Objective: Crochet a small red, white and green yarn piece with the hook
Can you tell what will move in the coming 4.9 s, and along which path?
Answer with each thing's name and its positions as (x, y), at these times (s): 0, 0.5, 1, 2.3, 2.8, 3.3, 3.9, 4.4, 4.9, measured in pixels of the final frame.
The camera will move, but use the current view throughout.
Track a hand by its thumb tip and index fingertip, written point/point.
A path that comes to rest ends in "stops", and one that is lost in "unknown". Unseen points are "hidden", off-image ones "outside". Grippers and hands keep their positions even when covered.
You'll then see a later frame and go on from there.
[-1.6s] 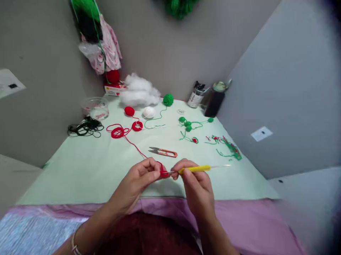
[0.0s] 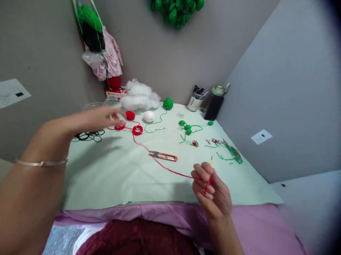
yellow-handled crochet hook: (210, 170) (194, 168) (205, 171) (198, 173) (197, 176) (205, 175) (196, 193) (219, 171) (208, 180)
small red crochet piece: (207, 187) (175, 179) (183, 174) (173, 172) (172, 175) (169, 175) (170, 175) (158, 172) (169, 169)
left hand: (113, 106)/(122, 115) (155, 145)/(181, 142) (174, 173)/(179, 159) (176, 173)/(176, 159) (177, 174)/(168, 150) (174, 173)/(175, 158) (173, 170)/(175, 160) (168, 166)/(166, 151) (172, 168)/(171, 166)
right hand: (210, 169)/(210, 175) (186, 168)/(177, 172) (193, 168)/(186, 169) (184, 169)/(178, 168) (182, 173)/(175, 171) (191, 171)/(185, 172) (179, 177)/(173, 171) (202, 167)/(195, 168) (191, 172)/(184, 171)

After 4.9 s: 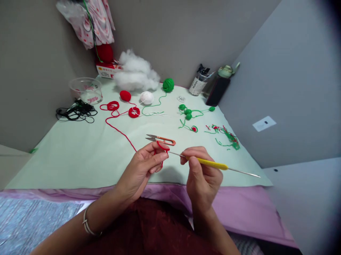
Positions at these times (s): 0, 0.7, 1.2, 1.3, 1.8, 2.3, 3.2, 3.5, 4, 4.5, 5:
yellow-handled crochet hook: (209, 164) (209, 163) (205, 163) (200, 167) (191, 167) (196, 153) (195, 181) (213, 165) (190, 177) (207, 159) (208, 157)
left hand: (170, 152)/(169, 150) (171, 152)/(170, 152) (174, 159)/(173, 148) (175, 157)/(172, 141) (174, 158)/(170, 136) (172, 156)/(173, 141) (170, 155)/(170, 138) (171, 154)/(174, 147) (173, 153)/(173, 142) (170, 154)/(170, 148) (168, 151)/(168, 140)
right hand: (190, 156)/(183, 154) (190, 155)/(182, 154) (186, 156)/(178, 156) (178, 160)/(171, 156) (175, 157)/(169, 155) (184, 151)/(178, 151) (174, 168)/(164, 160) (191, 157)/(181, 155) (172, 163)/(166, 155) (194, 154)/(186, 155) (193, 153)/(185, 153)

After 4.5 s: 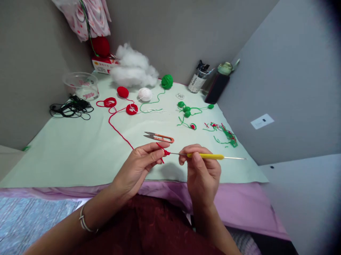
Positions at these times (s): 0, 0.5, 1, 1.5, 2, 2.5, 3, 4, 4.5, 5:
yellow-handled crochet hook: (206, 156) (207, 154) (201, 152) (198, 173) (187, 175) (200, 157) (207, 153) (204, 162) (205, 156) (198, 171)
left hand: (169, 151)/(169, 145) (166, 148)/(166, 138) (168, 149)/(171, 140) (167, 152)/(170, 142) (171, 151)/(171, 140) (175, 156)/(175, 144) (169, 150)/(167, 139) (167, 150)/(169, 141) (171, 151)/(172, 142) (169, 150)/(172, 143)
right hand: (193, 151)/(185, 153) (192, 150)/(183, 150) (190, 151)/(179, 151) (178, 160)/(170, 154) (172, 160)/(164, 156) (183, 151)/(177, 150) (192, 151)/(183, 151) (185, 159)/(174, 158) (190, 153)/(179, 152) (179, 159)/(173, 153)

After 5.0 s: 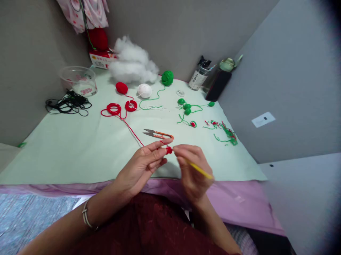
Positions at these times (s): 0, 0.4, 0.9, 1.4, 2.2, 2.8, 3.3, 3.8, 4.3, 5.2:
yellow-handled crochet hook: (199, 169) (204, 153) (184, 173) (204, 172) (188, 178) (202, 163) (198, 156) (206, 154) (203, 160) (209, 157)
left hand: (169, 147)/(172, 140) (173, 151)/(173, 138) (170, 151)/(158, 127) (170, 150)/(164, 129) (173, 149)/(172, 137) (175, 151)/(173, 137) (173, 149)/(169, 133) (168, 147)/(170, 136) (173, 150)/(173, 140) (172, 151)/(168, 149)
right hand: (179, 157)/(173, 151) (185, 149)/(179, 148) (173, 156)/(168, 149) (180, 161)/(172, 155) (171, 160)/(165, 154) (179, 155)/(173, 151) (181, 151)/(173, 150) (190, 151)/(181, 150) (184, 152)/(177, 151) (192, 152)/(185, 151)

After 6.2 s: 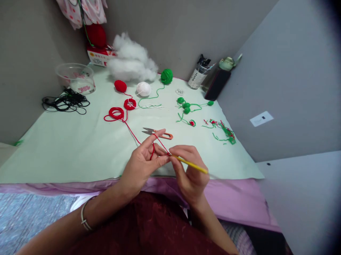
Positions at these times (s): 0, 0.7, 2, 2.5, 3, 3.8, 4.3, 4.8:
yellow-handled crochet hook: (192, 165) (183, 191) (216, 158) (199, 165) (193, 164) (201, 143) (201, 147) (192, 156)
left hand: (173, 154)/(166, 129) (170, 149)/(169, 135) (172, 147)/(170, 141) (176, 149)/(172, 134) (175, 150)/(168, 131) (170, 144)/(172, 141) (170, 150)/(170, 142) (169, 152)/(169, 137)
right hand: (172, 156)/(168, 152) (169, 164)/(161, 158) (197, 152)/(193, 151) (175, 156)/(170, 150) (175, 153)/(171, 148) (195, 141)/(187, 145) (190, 145)/(182, 147) (168, 153)/(170, 150)

